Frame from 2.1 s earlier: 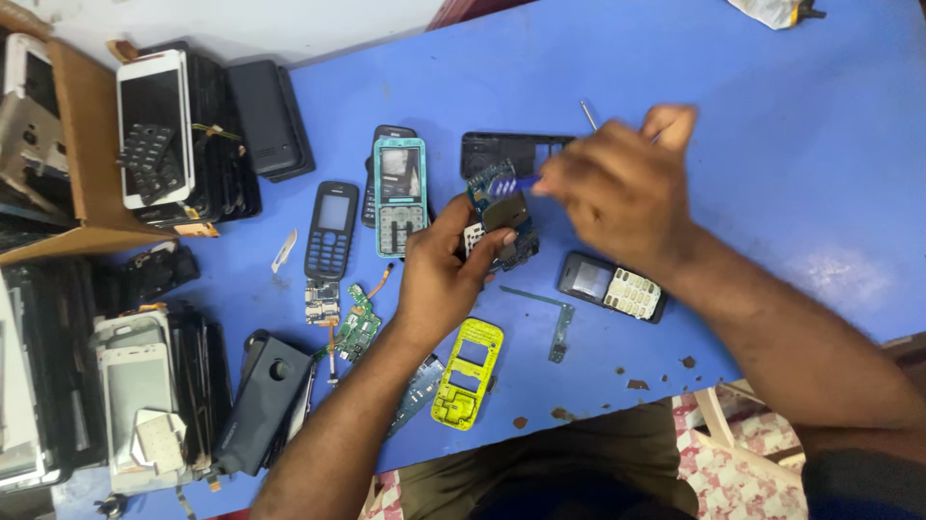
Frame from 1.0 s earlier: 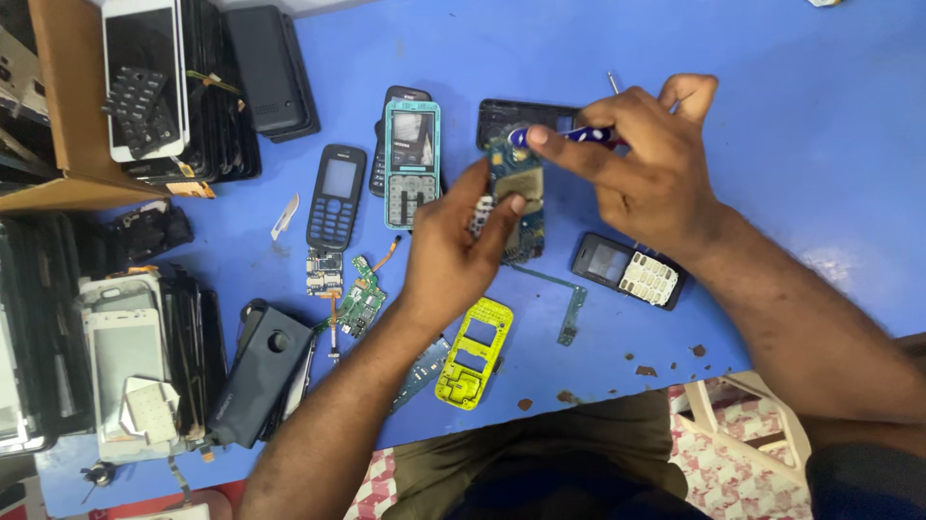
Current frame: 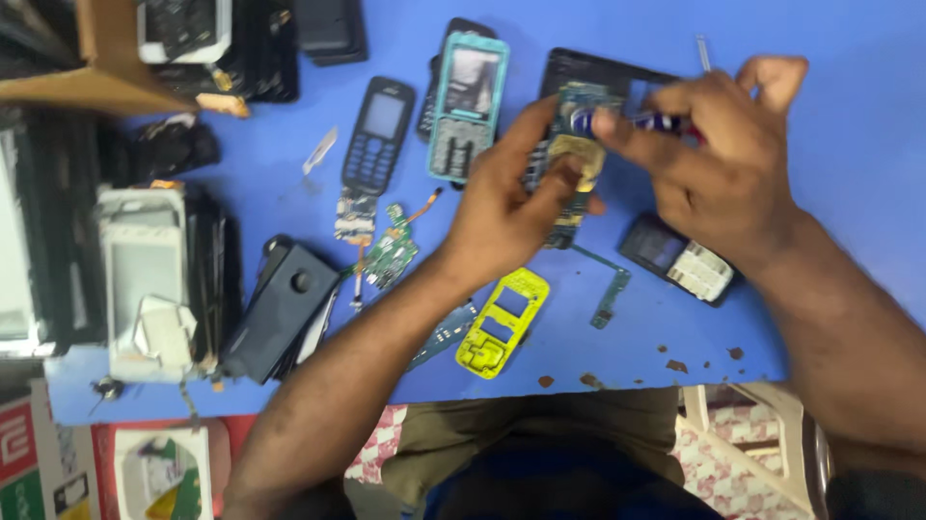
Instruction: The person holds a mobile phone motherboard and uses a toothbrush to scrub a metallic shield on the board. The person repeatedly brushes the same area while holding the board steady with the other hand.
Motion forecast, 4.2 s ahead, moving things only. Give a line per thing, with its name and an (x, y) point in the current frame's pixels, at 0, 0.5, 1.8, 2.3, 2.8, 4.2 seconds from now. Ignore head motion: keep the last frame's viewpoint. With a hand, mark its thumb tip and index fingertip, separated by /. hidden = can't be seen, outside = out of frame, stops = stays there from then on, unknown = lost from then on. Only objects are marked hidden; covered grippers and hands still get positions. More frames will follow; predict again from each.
blue phone motherboard with metal shield: (574, 163) (559, 151) (540, 165) (534, 152) (571, 148) (580, 170)
blue and pink toothbrush: (655, 123) (615, 129) (604, 130) (579, 173) (698, 129) (617, 150)
left hand: (573, 165)/(574, 98) (568, 180)/(563, 99) (577, 187)/(547, 103) (497, 157)/(542, 92) (503, 159)/(567, 84) (596, 185)/(572, 127)
right hand: (654, 134)/(603, 131) (639, 142)/(585, 135) (646, 145)/(608, 137) (615, 181)/(570, 176) (643, 150)/(592, 130) (638, 165)/(617, 148)

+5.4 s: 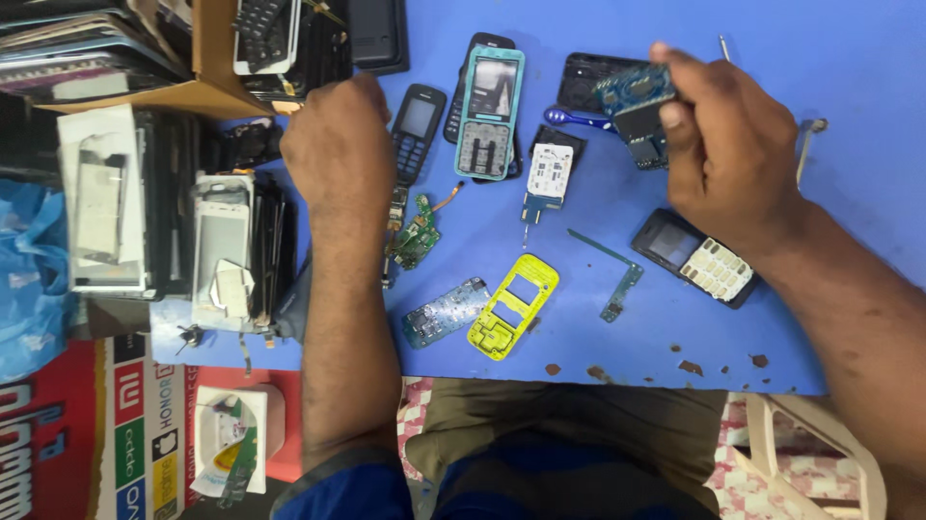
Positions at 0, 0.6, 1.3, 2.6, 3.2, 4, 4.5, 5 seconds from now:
blue phone motherboard with metal shield: (642, 117) (609, 141) (631, 131) (618, 136) (590, 123) (604, 133) stops
small steel scalpel blade: hidden hidden hidden (604, 146) (607, 135) (620, 131) (625, 143) (626, 147)
left hand: (367, 104)/(370, 106) (363, 126)/(341, 120) (377, 96)/(377, 99) (595, 150)/(590, 131) (563, 120)/(565, 87) (574, 132)/(579, 107) (568, 129)/(575, 118) (567, 131)/(573, 117)
right hand: (666, 94)/(665, 60) (629, 136)/(621, 101) (647, 126)/(661, 83) (628, 138)/(647, 126) (632, 130)/(620, 110) (665, 110)/(631, 108) (658, 119)/(635, 117) (675, 111)/(656, 105)

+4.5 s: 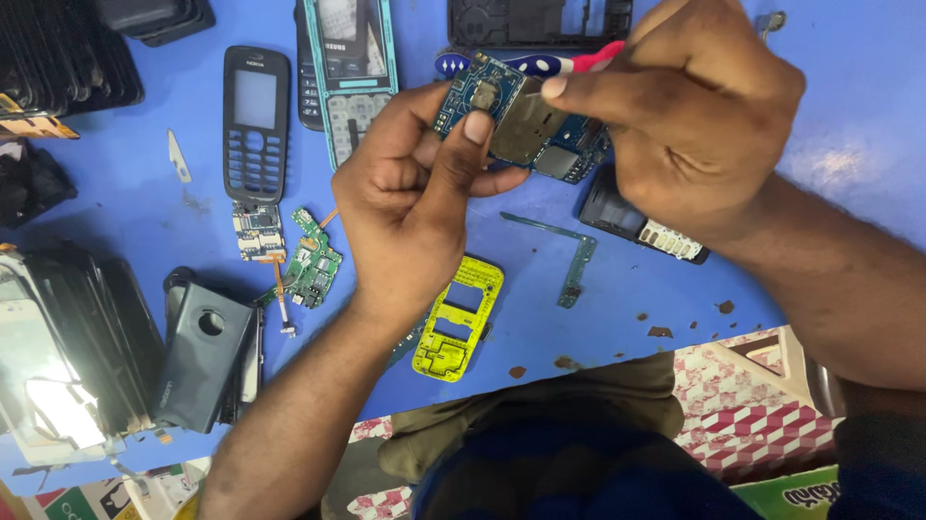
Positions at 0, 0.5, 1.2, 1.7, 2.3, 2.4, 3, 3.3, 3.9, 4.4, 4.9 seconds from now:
left hand: (473, 127)/(477, 99) (472, 134)/(474, 100) (463, 133)/(465, 108) (460, 134)/(453, 105) (460, 134)/(454, 102) (463, 134)/(453, 100) (461, 135)/(459, 112) (465, 134)/(463, 111) (469, 133)/(470, 112) (472, 126)/(470, 104) (474, 130)/(470, 104)
right hand: (591, 85)/(564, 95) (610, 65)/(588, 67) (587, 101)/(575, 97) (567, 112)/(553, 109) (581, 104)/(567, 100) (583, 106)/(573, 99) (586, 113)/(560, 105) (589, 99)/(563, 91) (579, 112)/(561, 105) (598, 93)/(555, 91) (587, 91)/(560, 93)

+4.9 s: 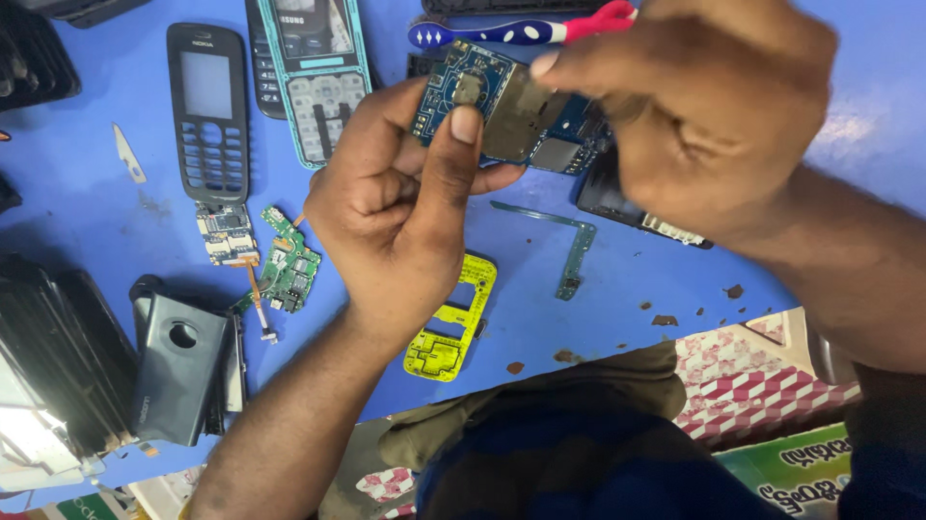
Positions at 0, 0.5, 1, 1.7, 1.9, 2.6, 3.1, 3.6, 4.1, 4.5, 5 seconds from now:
left hand: (459, 123)/(452, 89) (463, 125)/(455, 94) (457, 123)/(463, 88) (454, 119)/(465, 81) (451, 118)/(463, 81) (446, 128)/(461, 93) (442, 127)/(459, 87) (438, 131)/(453, 84) (442, 127)/(455, 84) (444, 128)/(456, 89) (450, 130)/(458, 90)
right hand: (589, 71)/(558, 77) (589, 72)/(551, 86) (595, 75)/(553, 86) (556, 116)/(531, 112) (572, 87)/(535, 98) (602, 78)/(562, 80) (574, 61)/(563, 67) (575, 64)/(554, 76) (560, 79)/(544, 92) (555, 78)/(542, 86) (570, 65)/(544, 75)

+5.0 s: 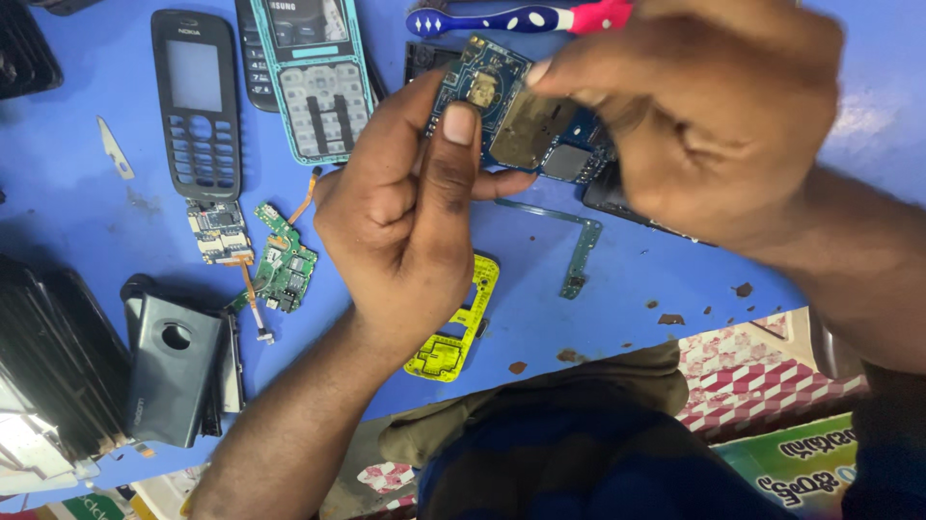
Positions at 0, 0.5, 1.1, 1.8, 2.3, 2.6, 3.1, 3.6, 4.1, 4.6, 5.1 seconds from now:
blue phone motherboard with metal shield: (528, 121) (525, 120) (526, 114) (524, 103) (514, 95) (515, 92) (508, 92) (503, 91) (501, 97) (511, 102) (514, 105)
left hand: (459, 123)/(466, 80) (455, 119)/(467, 77) (450, 113)/(465, 72) (448, 117)/(461, 70) (426, 103)/(446, 74) (429, 110)/(445, 94) (415, 111)/(428, 109) (408, 111)/(422, 109) (414, 107)/(425, 115) (414, 110)/(433, 105) (421, 110)/(438, 110)
right hand: (586, 52)/(560, 63) (590, 68)/(556, 90) (592, 70)/(561, 82) (598, 74)/(571, 82) (588, 78)/(572, 84) (607, 78)/(586, 76) (639, 68)/(592, 69) (633, 62)/(578, 58) (615, 52)/(581, 61) (642, 28)/(613, 37) (617, 58)/(594, 61)

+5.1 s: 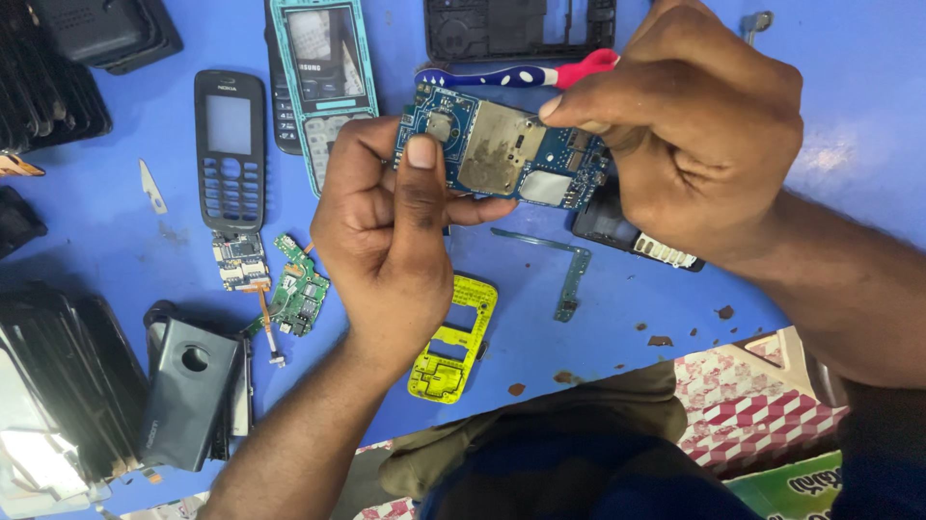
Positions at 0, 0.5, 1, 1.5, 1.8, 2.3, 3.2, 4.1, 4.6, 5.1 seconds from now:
blue phone motherboard with metal shield: (498, 146) (496, 141) (497, 144) (502, 143) (497, 142) (500, 144) (506, 151) (515, 150) stops
left hand: (420, 151)/(435, 150) (420, 144)/(435, 144) (419, 146)/(435, 146) (423, 145)/(437, 149) (426, 144)/(436, 146) (429, 149)/(439, 151) (437, 157)/(451, 156) (449, 166)/(457, 166) stops
right hand: (583, 108)/(561, 111) (593, 117)/(553, 126) (617, 105)/(563, 108) (603, 104)/(555, 119) (599, 136)/(554, 121) (593, 114)/(560, 122) (583, 130)/(543, 132) (588, 129)/(554, 133) (591, 119)/(558, 121) (583, 132)/(548, 137)

